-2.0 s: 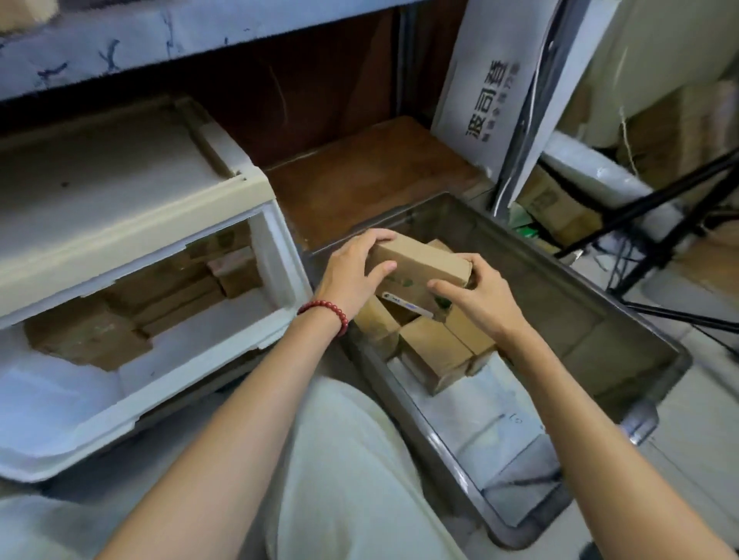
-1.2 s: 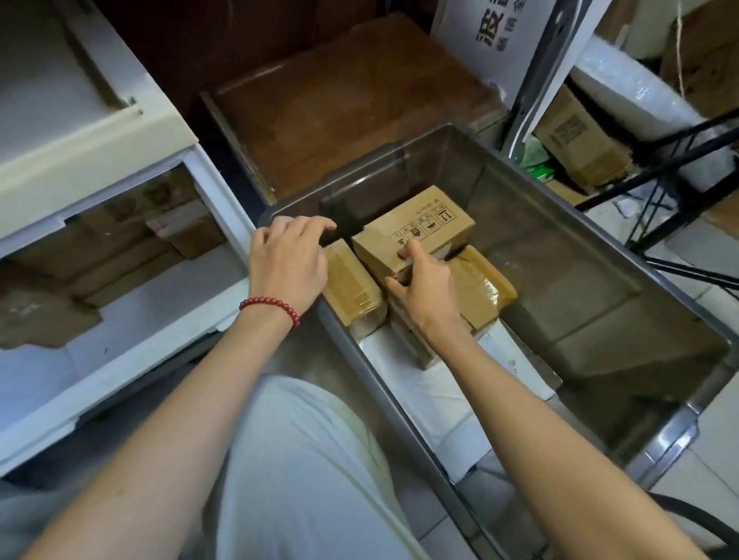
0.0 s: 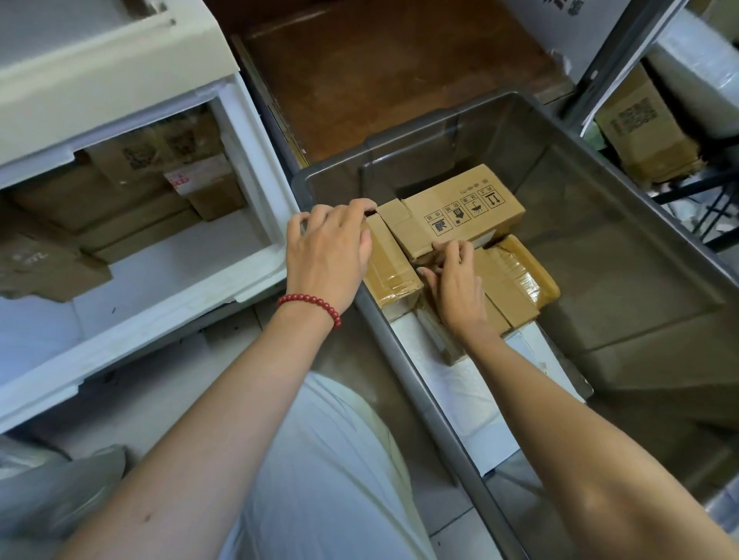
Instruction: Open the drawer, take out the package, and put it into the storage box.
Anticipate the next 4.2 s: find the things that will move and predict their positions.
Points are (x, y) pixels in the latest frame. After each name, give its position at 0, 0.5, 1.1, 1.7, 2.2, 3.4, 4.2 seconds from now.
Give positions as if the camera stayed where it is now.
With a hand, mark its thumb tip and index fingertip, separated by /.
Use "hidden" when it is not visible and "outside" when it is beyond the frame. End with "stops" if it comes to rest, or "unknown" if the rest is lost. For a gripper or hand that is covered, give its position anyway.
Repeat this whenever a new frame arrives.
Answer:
worn ZaiZai cardboard box with shipping label: (48, 261) (48, 261) (48, 261) (48, 261) (48, 261) (18, 245) (13, 245)
left hand: (365, 224)/(366, 197) (365, 223)/(362, 194) (331, 251)/(324, 225) outside outside outside (12, 312)/outside
right hand: (420, 263)/(436, 251) (425, 271)/(432, 254) (413, 261)/(420, 231) (79, 334)/(120, 275) (62, 309)/(79, 264) outside/(60, 226) outside/(44, 228)

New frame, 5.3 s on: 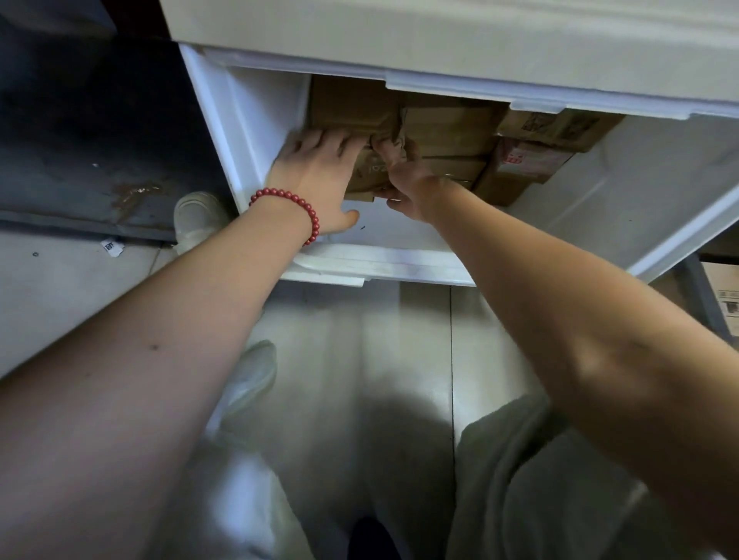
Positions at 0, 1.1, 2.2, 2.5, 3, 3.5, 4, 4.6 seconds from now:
worn ZaiZai cardboard box with shipping label: (352, 136) (382, 167) (497, 356) (540, 336) (580, 316) (555, 333) hidden hidden
left hand: (356, 210)/(360, 137) (399, 173)/(388, 115) (439, 381)/(370, 228) (484, 399)/(379, 192) (492, 426)/(382, 205) (519, 416)/(363, 179) outside outside
right hand: (373, 141)/(396, 138) (409, 170)/(419, 165) (606, 295)/(581, 297) (683, 262)/(589, 276) (715, 245)/(632, 334) (696, 257)/(567, 261) outside outside

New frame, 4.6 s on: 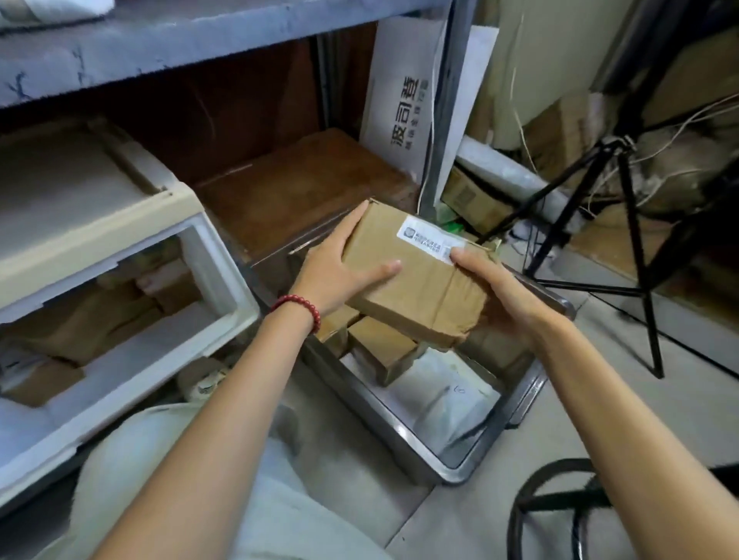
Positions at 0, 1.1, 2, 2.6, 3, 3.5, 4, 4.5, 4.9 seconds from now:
worn ZaiZai cardboard box with shipping label: (413, 275) (370, 350) (363, 360) (383, 379) stops
plain brown cardboard box: (72, 323) (72, 323) (72, 323) (72, 323) (72, 323) (69, 318) (60, 325) (31, 364) (100, 376)
left hand: (399, 260)/(366, 200) (352, 329)/(353, 303) (339, 336)/(325, 315) (117, 382)/(78, 369) (58, 411)/(11, 396) (89, 349)/(4, 327) (75, 345)/(1, 332) (29, 398)/outside (70, 440)/outside
right hand: (448, 252)/(433, 268) (366, 393)/(399, 350) (365, 369)/(386, 342) (201, 337)/(219, 316) (129, 364)/(142, 322) (117, 351)/(138, 316) (115, 328)/(130, 293) (90, 339)/(129, 304) (139, 351)/(159, 329)

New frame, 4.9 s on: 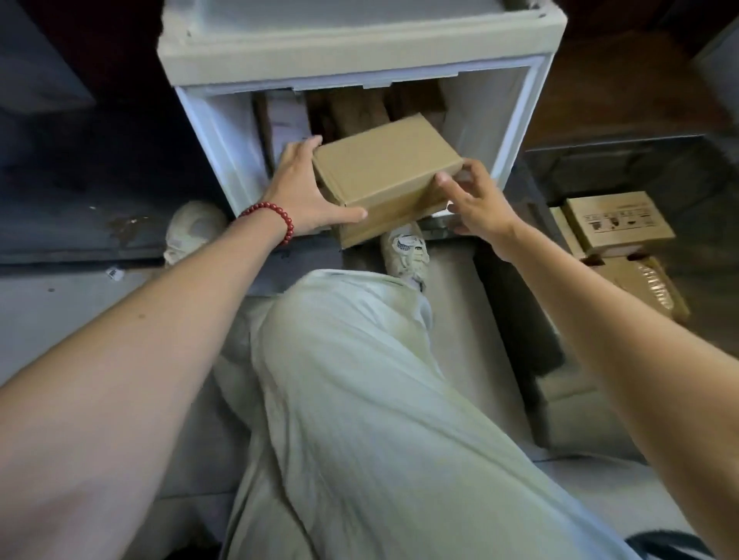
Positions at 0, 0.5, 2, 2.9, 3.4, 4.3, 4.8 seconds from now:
plain brown cardboard box: (388, 178) (514, 231) (571, 225) outside outside (673, 351) (676, 354)
left hand: (366, 213)/(323, 136) (484, 260)/(458, 148) (521, 180)/(497, 166) outside/(738, 197) outside (683, 279)/(693, 249) (660, 263)/(662, 236)
right hand: (437, 171)/(445, 163) (589, 244)/(594, 234) (659, 221)/(662, 212) outside/(720, 342) outside (657, 341)/(687, 347) (625, 333)/(657, 331)

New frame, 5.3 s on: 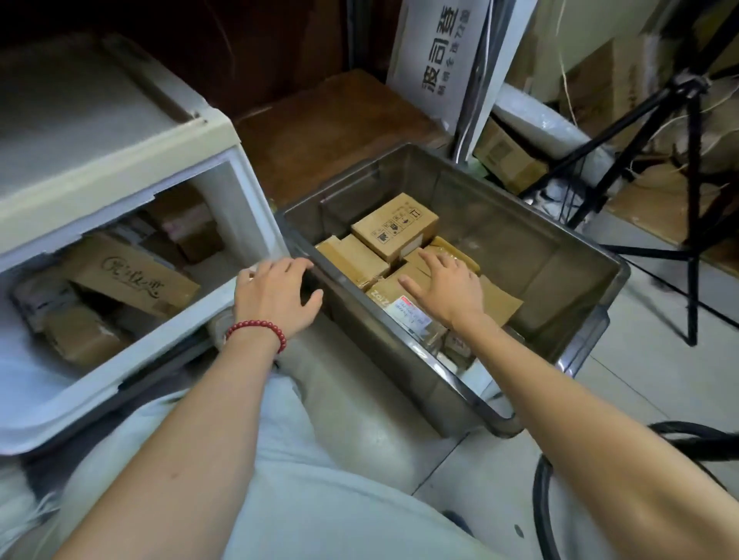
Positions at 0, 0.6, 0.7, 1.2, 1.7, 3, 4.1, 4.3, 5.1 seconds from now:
taped cardboard box with Chinese calligraphy and QR codes: (131, 277) (131, 277) (131, 277) (131, 277) (129, 283) (203, 370) (229, 359) (236, 355) (261, 361)
left hand: (323, 283)/(310, 259) (73, 392)/(42, 370) (67, 392)/(34, 369) (112, 312)/(51, 278) (92, 284)/(45, 288) (131, 377)/(117, 382) (163, 384)/(138, 364) (206, 407)/(158, 357) (186, 387)/(205, 377)
right hand: (400, 271)/(420, 246) (178, 294)/(191, 257) (160, 303)/(176, 265) (161, 301)/(194, 257) (148, 282)/(186, 280) (258, 343)/(277, 333) (321, 321)/(316, 302) (326, 314)/(328, 290) (329, 311)/(344, 307)

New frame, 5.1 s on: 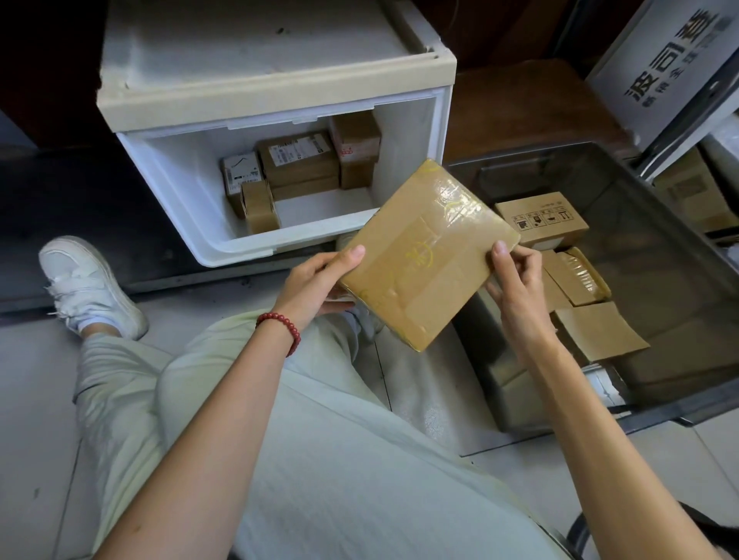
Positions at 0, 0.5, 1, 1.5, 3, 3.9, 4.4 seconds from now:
taped cardboard box with Chinese calligraphy and QR codes: (425, 254) (430, 266) (556, 231) (621, 248) (593, 241) hidden hidden
small narrow taped cardboard box: (259, 207) (259, 207) (259, 207) (259, 207) (259, 207) (254, 193) (281, 183)
left hand: (363, 250)/(359, 259) (376, 246)/(365, 254) (503, 225)/(463, 202) (557, 237)/(539, 211) (342, 225)/(323, 197) (275, 199)/(253, 173) (262, 170)/(247, 160)
right hand: (492, 241)/(495, 250) (505, 247)/(504, 247) (588, 243)/(616, 237) (631, 257)/(673, 283) (411, 203)/(420, 176) (300, 208)/(311, 188) (303, 198)/(332, 169)

